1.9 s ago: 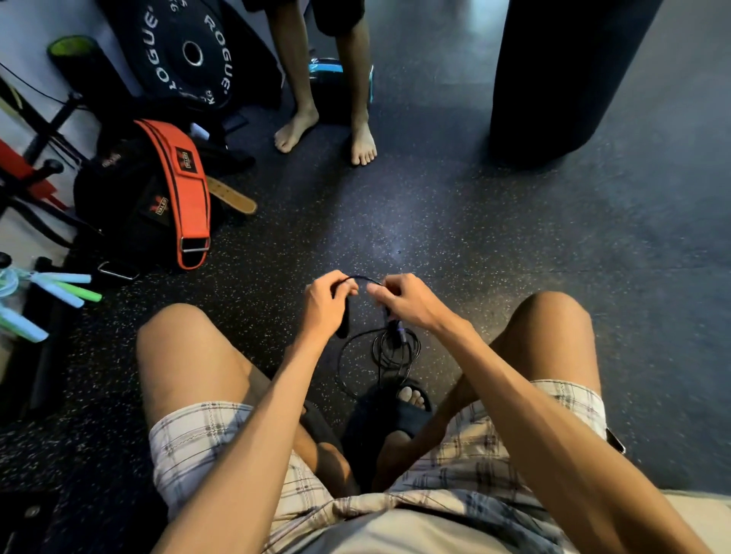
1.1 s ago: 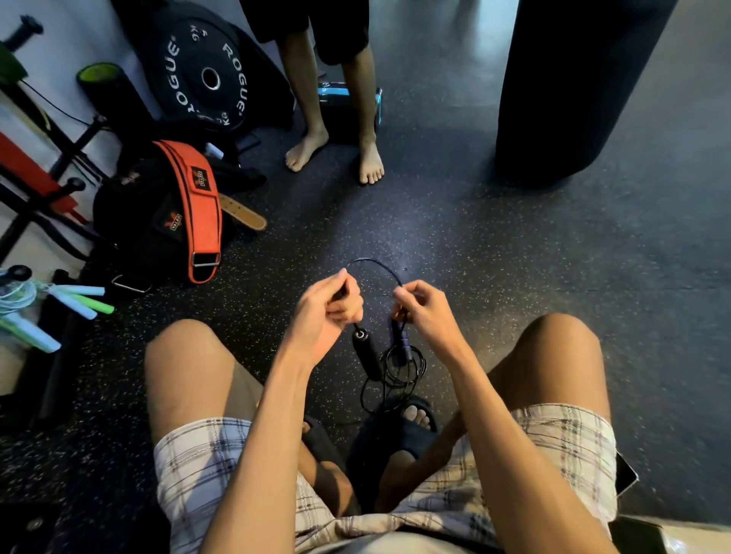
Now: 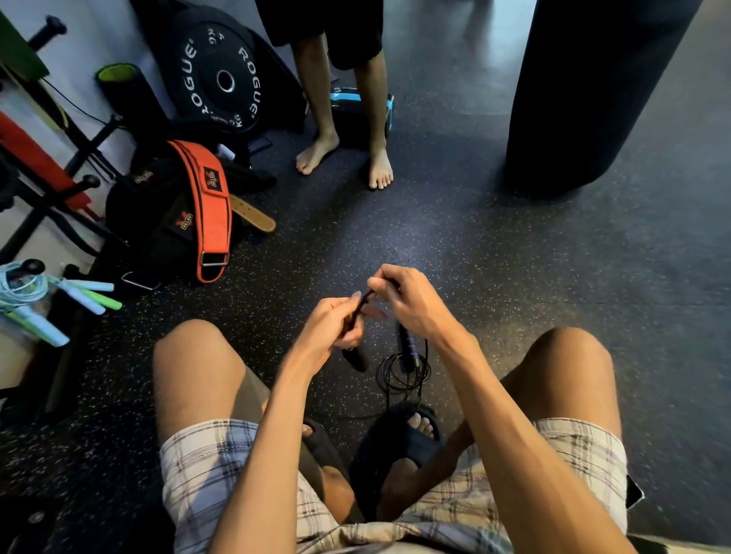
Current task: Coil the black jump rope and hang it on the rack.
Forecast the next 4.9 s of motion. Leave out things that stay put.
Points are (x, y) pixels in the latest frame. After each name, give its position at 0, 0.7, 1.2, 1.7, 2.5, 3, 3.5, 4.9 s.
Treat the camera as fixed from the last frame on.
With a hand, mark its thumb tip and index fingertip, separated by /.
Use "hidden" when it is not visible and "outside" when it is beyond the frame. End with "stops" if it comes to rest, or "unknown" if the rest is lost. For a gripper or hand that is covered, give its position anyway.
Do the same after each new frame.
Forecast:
black jump rope: (394, 352) (379, 347) (370, 362) (372, 341) (352, 323) (340, 333) (363, 314) (356, 324)
left hand: (360, 294)/(381, 318) (322, 265)/(344, 267) (309, 272)/(332, 279) (345, 274)/(358, 305) (301, 241)/(323, 248) (281, 255)/(304, 255) (332, 271)/(350, 293) (282, 249)/(311, 255)
right hand: (372, 278)/(376, 294) (377, 313)/(383, 318) (366, 335)/(371, 341) (354, 273)/(358, 290) (367, 289)/(375, 314) (357, 340)/(364, 343) (351, 270)/(354, 289) (369, 322)/(376, 329)

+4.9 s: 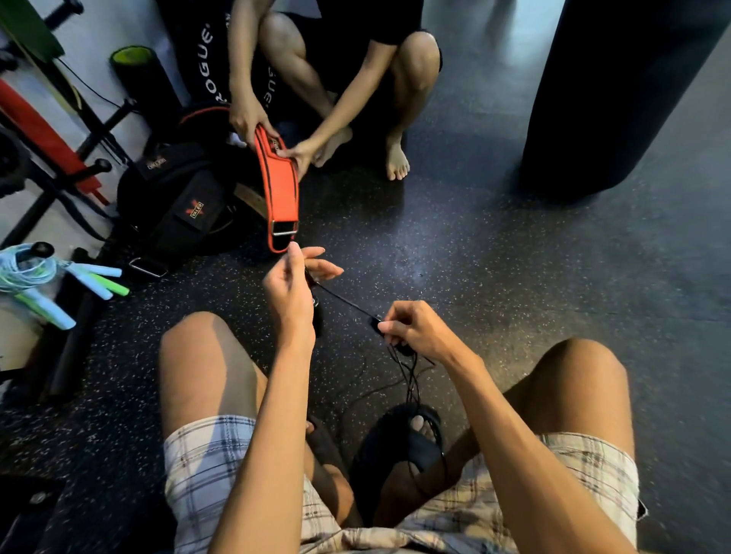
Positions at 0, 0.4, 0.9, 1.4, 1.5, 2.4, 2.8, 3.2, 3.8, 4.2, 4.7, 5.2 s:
black jump rope: (365, 326) (382, 334) (377, 312) (348, 297) (344, 297) (361, 318) (365, 326) (362, 329) (355, 314) (328, 300) (330, 302) (342, 300)
left hand: (295, 246)/(324, 253) (331, 257)/(348, 278) (362, 266)/(367, 302) (287, 235)/(314, 240) (279, 236)/(308, 237) (335, 265)/(342, 287) (328, 273)/(340, 295) (328, 276)/(341, 291) (293, 260)/(310, 275) (288, 260)/(305, 267) (287, 264)/(291, 266) (290, 267)/(286, 265)
right hand: (379, 324)/(386, 332) (358, 285)/(362, 308) (378, 232)/(379, 269) (381, 306)/(393, 316) (384, 319)/(394, 320) (361, 305)/(371, 295) (394, 315)/(402, 309) (410, 302)/(419, 311) (423, 309)/(426, 303) (384, 309)/(388, 292) (330, 336)/(338, 315) (388, 351)/(391, 328)

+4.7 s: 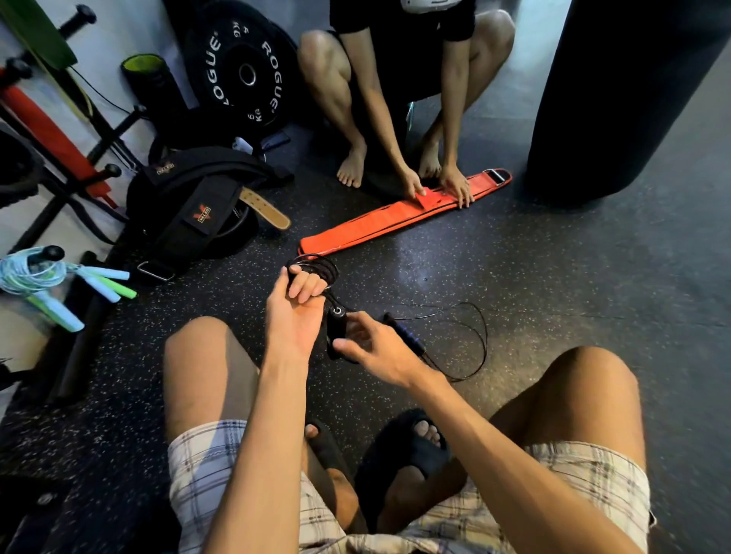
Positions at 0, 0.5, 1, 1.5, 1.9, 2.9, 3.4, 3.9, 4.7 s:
black jump rope: (336, 306) (347, 305) (345, 313) (347, 309) (344, 329) (356, 293) (343, 311) (367, 315) (369, 297)
left hand: (293, 268)/(297, 271) (296, 271)/(292, 269) (312, 268)/(322, 275) (322, 260)/(338, 278) (302, 264)/(320, 274) (315, 253)/(333, 268) (303, 255)/(325, 266) (352, 296)/(356, 319) (338, 265)/(355, 280)
right hand: (335, 340)/(343, 320) (393, 356)/(395, 332) (415, 338)/(413, 330) (349, 327)/(351, 323) (373, 349)/(380, 350) (390, 289)/(403, 304) (394, 338)/(400, 343) (391, 302)/(389, 314) (391, 311)/(397, 324)

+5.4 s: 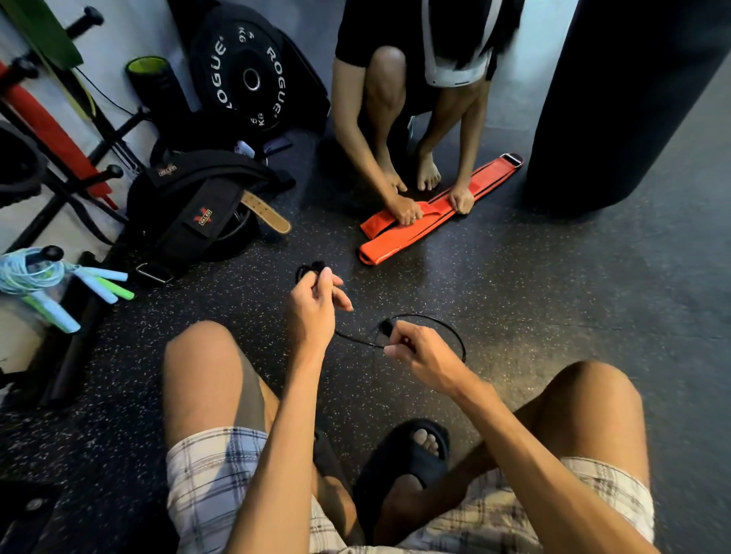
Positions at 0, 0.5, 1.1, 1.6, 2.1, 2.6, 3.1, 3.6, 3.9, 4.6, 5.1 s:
black jump rope: (348, 320) (388, 335) (356, 294) (369, 329) (400, 328) (348, 301) (360, 328) (397, 325) (389, 312) (377, 320) (393, 348)
left hand: (324, 271)/(338, 286) (381, 292)/(383, 332) (318, 260)/(345, 268) (362, 281)/(377, 299) (383, 286)/(394, 317) (313, 265)/(336, 264) (356, 286)/(370, 299) (391, 289)/(393, 323) (367, 275)/(386, 297) (378, 280)/(391, 291) (398, 334)/(388, 354)
right hand: (386, 346)/(396, 353) (398, 282)/(402, 301) (399, 347)/(411, 348) (404, 332)/(413, 350) (406, 273)/(416, 292) (408, 360)/(421, 359) (400, 333)/(406, 352) (404, 279)/(413, 286) (408, 309)/(411, 329) (397, 361)/(402, 380) (405, 315)/(403, 342)

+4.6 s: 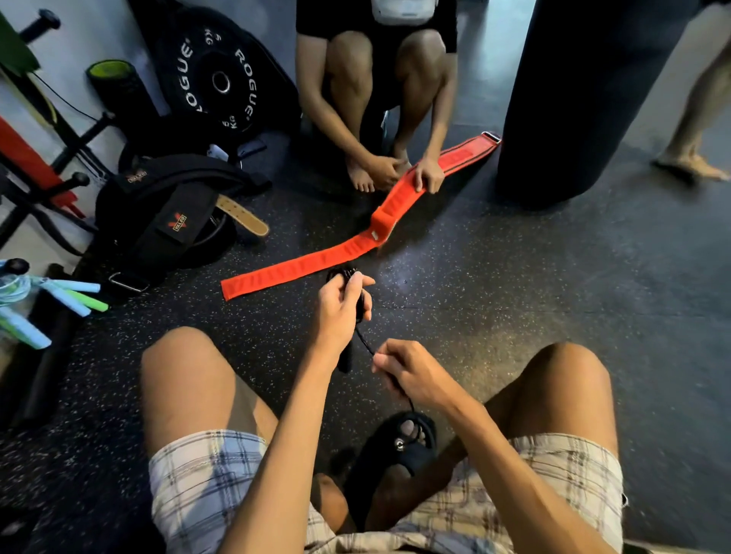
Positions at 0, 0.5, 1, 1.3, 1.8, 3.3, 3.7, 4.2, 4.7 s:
black jump rope: (356, 314) (374, 341) (383, 335) (370, 293) (347, 303) (178, 282) (113, 272) (19, 268) (12, 282)
left hand: (355, 275)/(369, 286) (379, 327)/(369, 347) (381, 301)/(379, 329) (349, 259)/(367, 278) (352, 278)/(358, 295) (152, 255)/(167, 271) (90, 268)/(97, 264) (1, 271)/outside outside
right hand: (378, 353)/(383, 371) (383, 308)/(383, 334) (413, 290)/(414, 318) (399, 324)/(403, 345) (364, 342)/(365, 354) (173, 266)/(176, 269) (108, 256)/(102, 258) (23, 248)/(22, 251) (46, 276)/(17, 275)

